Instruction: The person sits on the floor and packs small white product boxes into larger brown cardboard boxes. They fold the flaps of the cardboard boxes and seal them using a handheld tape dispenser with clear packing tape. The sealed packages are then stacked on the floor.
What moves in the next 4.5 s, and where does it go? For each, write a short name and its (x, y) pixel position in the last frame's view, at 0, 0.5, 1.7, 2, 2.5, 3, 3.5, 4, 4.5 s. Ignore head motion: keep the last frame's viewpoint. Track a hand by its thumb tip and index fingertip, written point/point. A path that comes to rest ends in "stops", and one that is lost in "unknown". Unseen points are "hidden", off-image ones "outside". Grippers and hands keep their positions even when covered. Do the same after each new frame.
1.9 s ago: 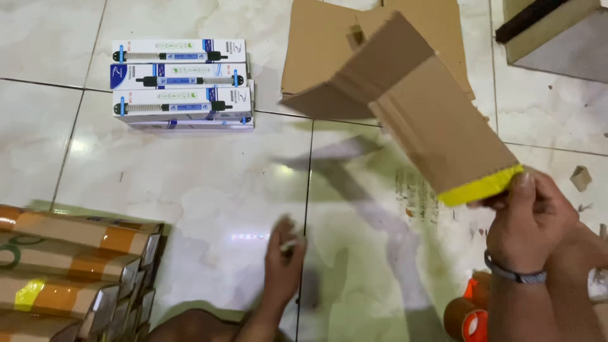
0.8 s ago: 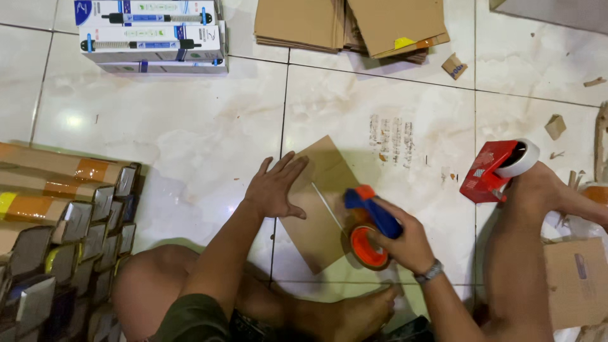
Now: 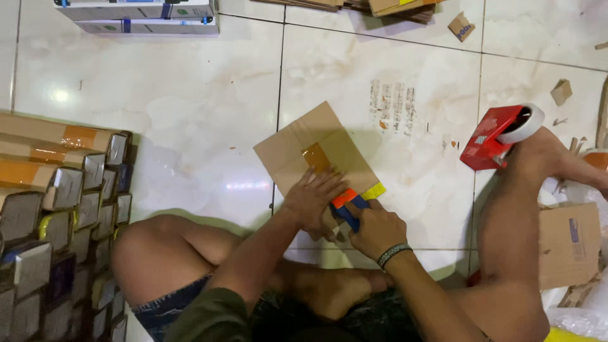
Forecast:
brown cardboard sheet with yellow tape: (318, 166) (322, 170) (335, 168) (337, 169) (404, 214) (336, 181) (333, 183) (337, 181) (339, 145)
orange and blue handheld tape dispenser: (350, 211) (374, 232) (370, 212) (380, 229) (410, 212) (329, 155) (343, 178) (447, 204) (447, 219)
left hand: (335, 233)/(346, 183) (347, 219)/(346, 197) (326, 191)/(302, 151) (354, 229)/(348, 184) (374, 212)/(352, 197) (325, 191)/(303, 156) (325, 193)/(303, 157) (337, 180)/(342, 141) (326, 160)/(327, 159)
right hand: (353, 237)/(348, 214) (380, 260)/(371, 229) (371, 234)/(368, 213) (385, 251)/(382, 232) (414, 245)/(421, 206) (324, 170)/(320, 150) (341, 191)/(336, 175) (458, 202)/(455, 185) (472, 200)/(501, 187)

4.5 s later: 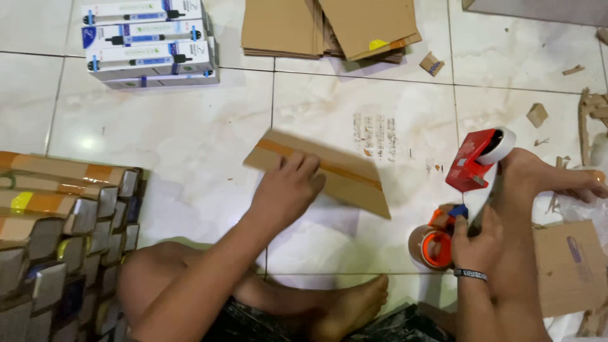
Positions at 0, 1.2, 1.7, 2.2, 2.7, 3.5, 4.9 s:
brown cardboard sheet with yellow tape: (323, 171) (300, 201) (303, 196) (303, 204) (302, 203) (302, 198) (306, 209)
white and blue product box: (148, 59) (194, 106) (290, 182) (284, 216) (277, 220) (279, 222) (316, 213)
left hand: (312, 185)/(313, 184) (293, 242)/(295, 219) (311, 240)/(293, 235) (290, 228)/(289, 239) (292, 229)/(292, 239) (287, 226)/(289, 236) (302, 210)/(292, 206)
right hand: (458, 218)/(483, 205) (236, 142)/(247, 115) (321, 205)/(326, 177) (310, 231)/(308, 206) (305, 236)/(301, 212) (304, 230)/(302, 214) (315, 243)/(322, 221)

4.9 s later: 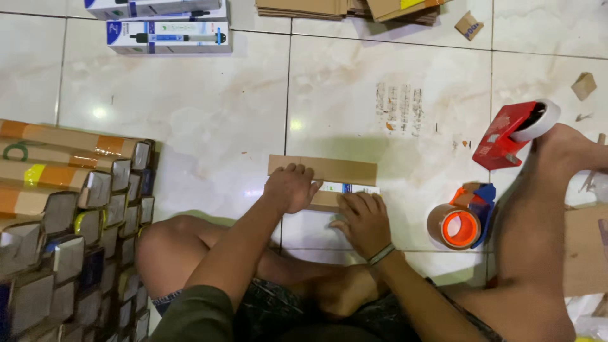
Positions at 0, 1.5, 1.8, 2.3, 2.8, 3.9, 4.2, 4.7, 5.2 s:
brown cardboard sheet with yellow tape: (323, 183) (322, 186) (323, 184) (320, 186) (322, 173) (312, 174) (324, 184) (322, 173) (323, 171)
orange and blue handheld tape dispenser: (461, 219) (461, 219) (458, 215) (383, 184) (367, 189) (351, 157) (374, 188) (376, 197) (389, 202)
left hand: (318, 184)/(307, 180) (328, 194)/(322, 178) (332, 194)/(325, 174) (333, 192)/(325, 175) (336, 188)/(343, 152) (332, 173)/(326, 167) (344, 187)/(332, 166) (337, 192)/(327, 163) (340, 201)/(332, 158)
right hand: (331, 218)/(339, 197) (433, 185)/(464, 156) (461, 224)/(478, 214) (375, 194)/(382, 165) (364, 213)/(366, 184) (343, 162)/(348, 140) (367, 202)/(368, 173) (367, 211)/(368, 189) (373, 220)/(363, 197)

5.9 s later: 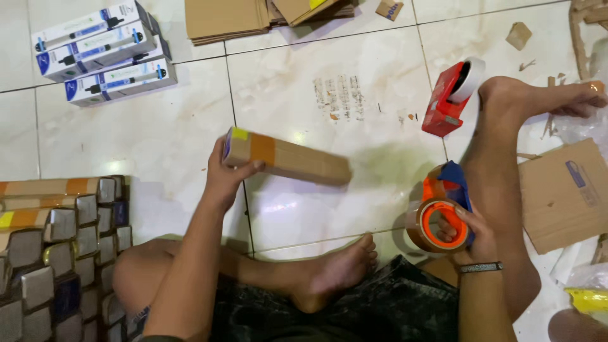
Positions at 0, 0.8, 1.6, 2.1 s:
brown cardboard sheet with yellow tape: (287, 159) (283, 186) (283, 194) (271, 178)
orange and blue handheld tape dispenser: (441, 211) (424, 210) (328, 189) (300, 149)
left hand: (264, 169)/(238, 135) (306, 191)/(295, 168) (310, 195)/(308, 165) (302, 174)/(286, 157)
right hand: (457, 209)/(452, 196) (429, 208)/(433, 186) (332, 216)/(327, 186) (302, 170)/(298, 142)

